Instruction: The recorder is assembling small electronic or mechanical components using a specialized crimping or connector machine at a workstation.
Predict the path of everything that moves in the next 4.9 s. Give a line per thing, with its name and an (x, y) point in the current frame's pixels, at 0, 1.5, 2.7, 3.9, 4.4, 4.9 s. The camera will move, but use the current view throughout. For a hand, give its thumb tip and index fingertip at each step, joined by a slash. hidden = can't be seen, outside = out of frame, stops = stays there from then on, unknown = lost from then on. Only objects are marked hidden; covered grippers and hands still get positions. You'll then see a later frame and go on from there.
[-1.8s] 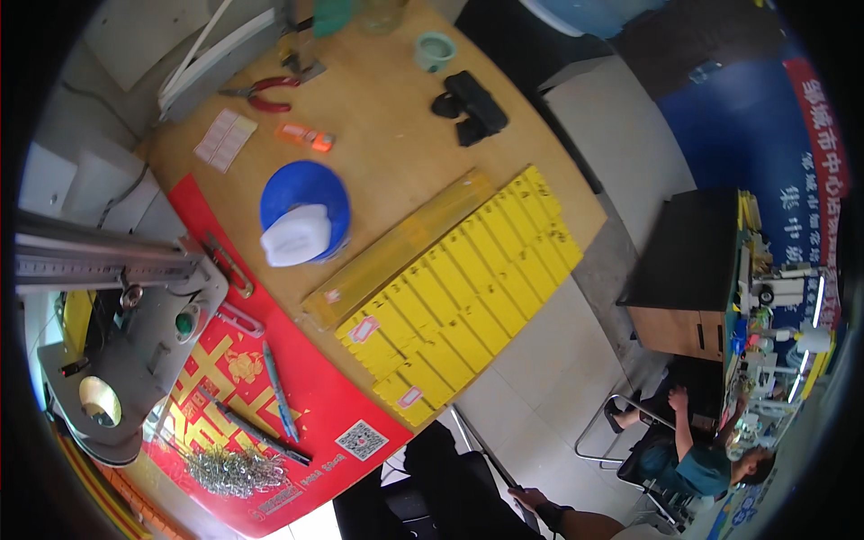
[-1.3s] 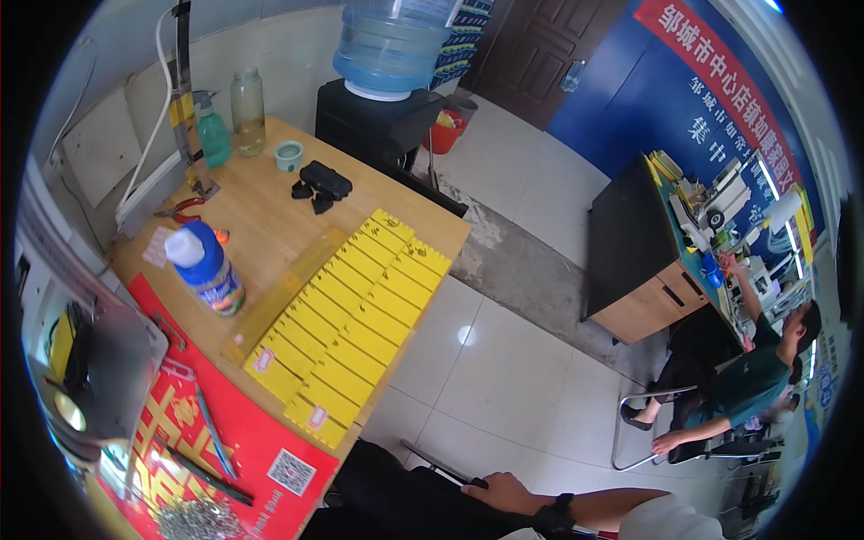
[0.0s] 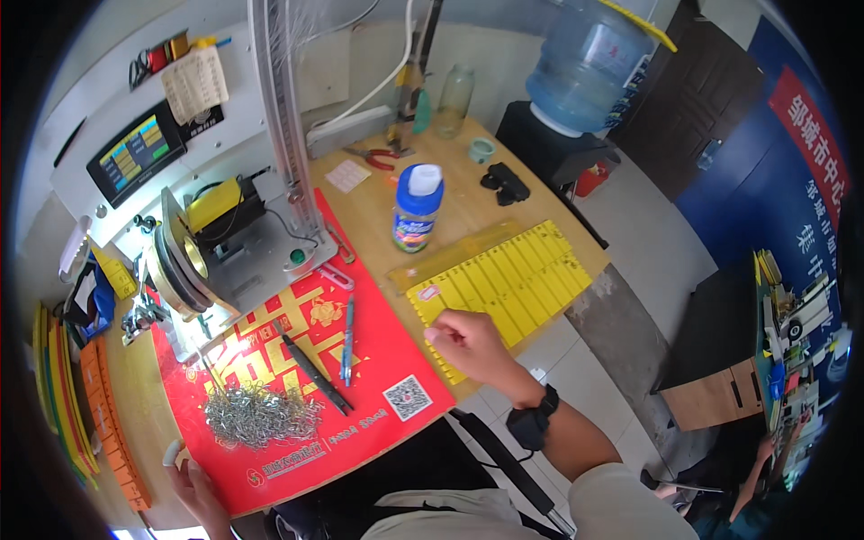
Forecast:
blue patterned pen: (348, 342) (348, 342) (435, 394) (470, 292) (469, 291) (474, 286)
left hand: (191, 464)/(180, 444) (465, 406)/(469, 367) (429, 399)/(413, 332) (473, 405)/(450, 363) stops
right hand: (430, 334)/(443, 340) (491, 268)/(485, 252) (458, 428)/(453, 424) (436, 316)/(438, 306) (437, 316)/(439, 308) (440, 310)/(443, 301)

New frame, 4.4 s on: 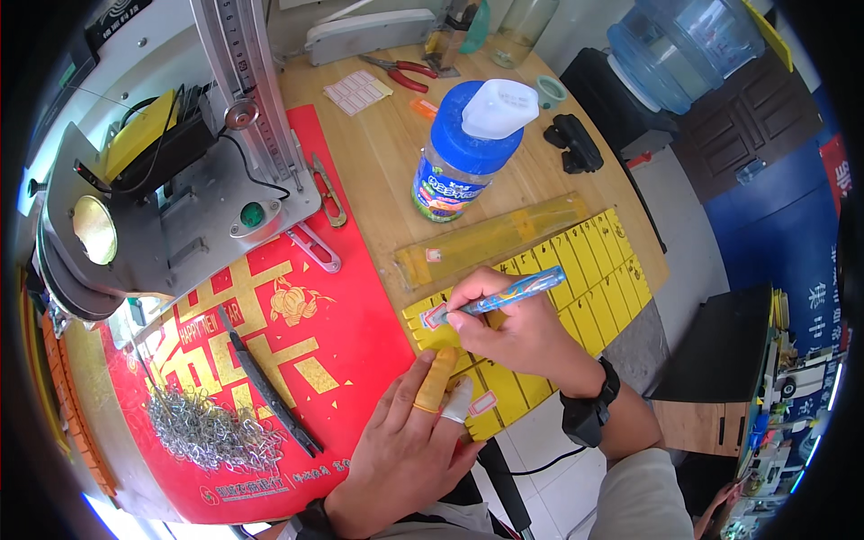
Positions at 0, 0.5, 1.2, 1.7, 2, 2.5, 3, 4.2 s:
blue patterned pen: (506, 294) (518, 291) (514, 289) (521, 286) (512, 305) (508, 297) (526, 279) (517, 283)
right hand: (453, 323)/(458, 310) (459, 315)/(465, 302) (458, 313)/(466, 302) (462, 311)/(467, 300) (454, 328)/(456, 313) (455, 323)/(456, 310) (468, 301)/(475, 294) (460, 307)/(468, 300)

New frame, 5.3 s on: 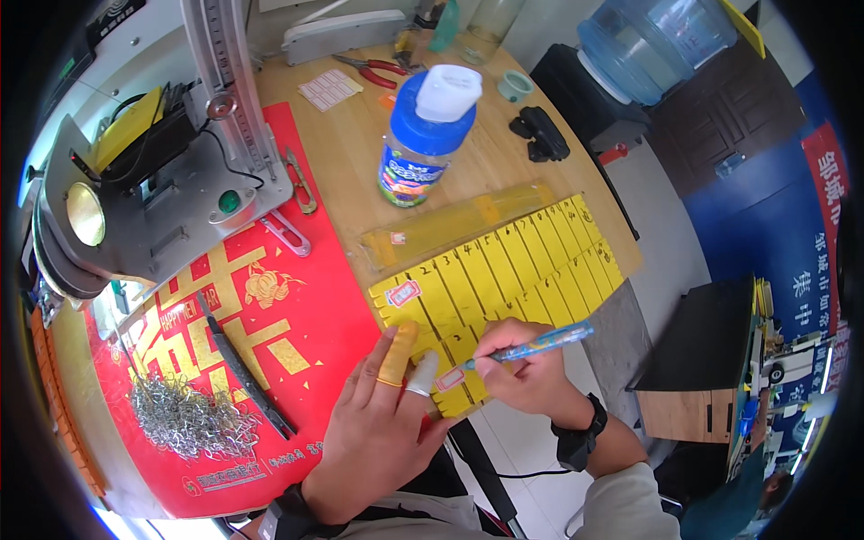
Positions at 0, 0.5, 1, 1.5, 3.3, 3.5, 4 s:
blue patterned pen: (531, 347) (517, 375) (516, 375) (518, 373) (528, 371) (526, 372) (531, 366)
right hand: (476, 365)/(480, 358) (460, 387)/(467, 378) (460, 386)/(465, 376) (460, 385)/(465, 375) (468, 381)/(477, 371) stops

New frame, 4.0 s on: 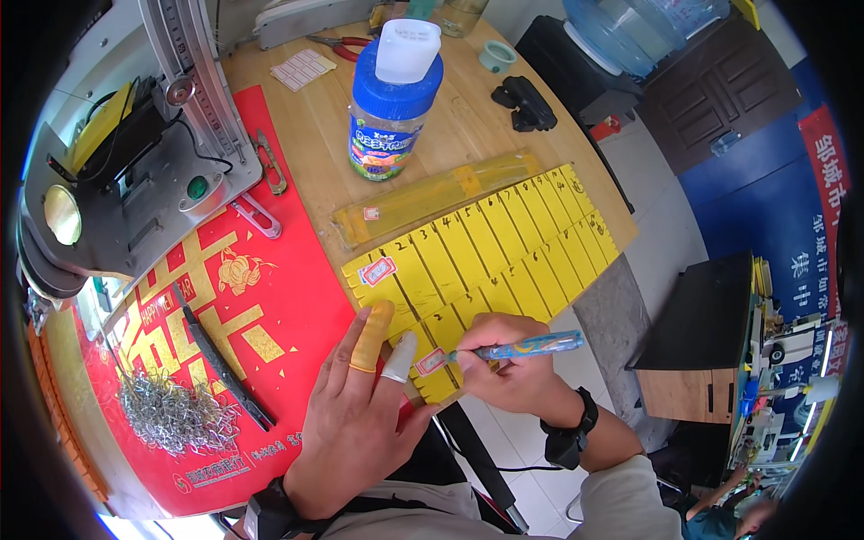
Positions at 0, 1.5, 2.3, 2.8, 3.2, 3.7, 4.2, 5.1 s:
blue patterned pen: (520, 348) (493, 209) (464, 188) (543, 221) (529, 246) (535, 242) (430, 157) (430, 157)
long translucent yellow strip: (439, 196) (440, 197) (440, 207) (507, 251) (513, 276) (519, 279) stops
left hand: (426, 409)/(409, 344) (431, 404)/(405, 356) (428, 402)/(407, 347) (435, 403)/(401, 345) (427, 403)/(396, 340) (431, 401)/(402, 343) (420, 394)/(403, 343) (112, 490)/(100, 477)
right hand: (454, 364)/(463, 353) (482, 215)/(479, 184) (462, 209)/(463, 184) (504, 207)/(530, 199) (506, 247)/(522, 230) (516, 231)/(527, 220) (514, 215)/(520, 191) (343, 382)/(336, 377)

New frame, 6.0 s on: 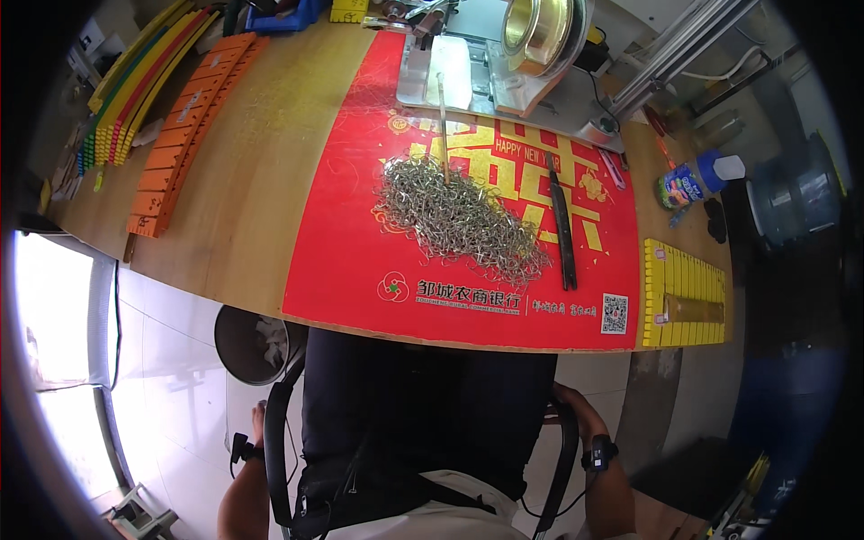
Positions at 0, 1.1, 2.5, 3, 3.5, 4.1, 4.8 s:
black chair with metal armrests: (421, 439) (439, 438) (489, 432) (468, 436) (425, 398) (408, 407) (408, 407)
left hand: (283, 406)/(279, 403) (365, 374)/(367, 346) (464, 375)/(486, 360) (468, 452)/(500, 412) (316, 331)/(316, 328) (381, 388)/(385, 369) (321, 182)/(328, 160)
right hand: (568, 387)/(553, 393) (582, 421)/(575, 413) (543, 421)/(536, 428) (598, 398)/(586, 396) (558, 340)/(554, 339) (538, 423)/(547, 375) (598, 270)/(594, 271)

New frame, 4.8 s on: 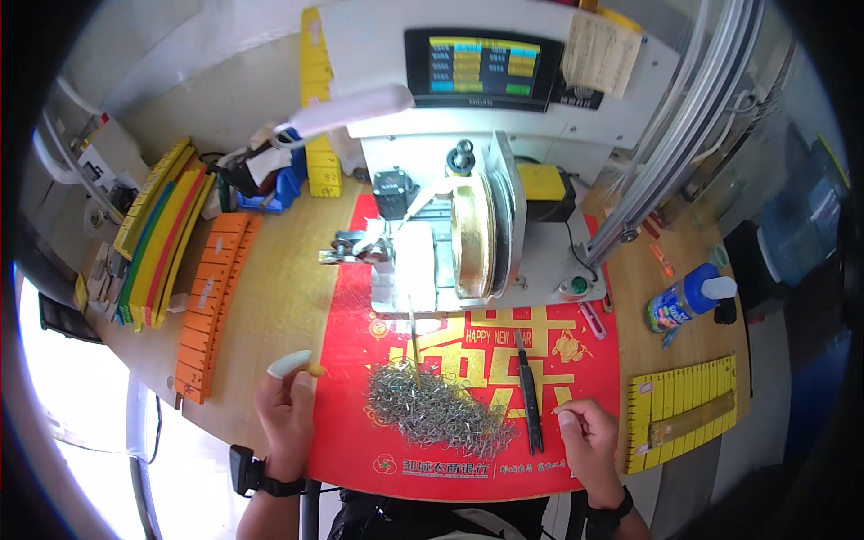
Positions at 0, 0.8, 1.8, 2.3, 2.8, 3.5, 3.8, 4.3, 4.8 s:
left hand: (302, 376)/(305, 356) (398, 252)/(393, 239) (295, 274)/(294, 255) (347, 421)/(345, 399) (329, 493)/(319, 477) (299, 511)/(291, 496) (303, 513)/(296, 497) (350, 535)/(351, 516) (401, 521)/(405, 507)
right hand: (563, 414)/(560, 414) (565, 409)/(562, 413) (564, 405)/(561, 407) (593, 399)/(588, 404) (637, 371)/(628, 376) (622, 373)/(616, 367) (620, 379)/(615, 374) (620, 382)/(610, 388) (582, 413)/(576, 418)

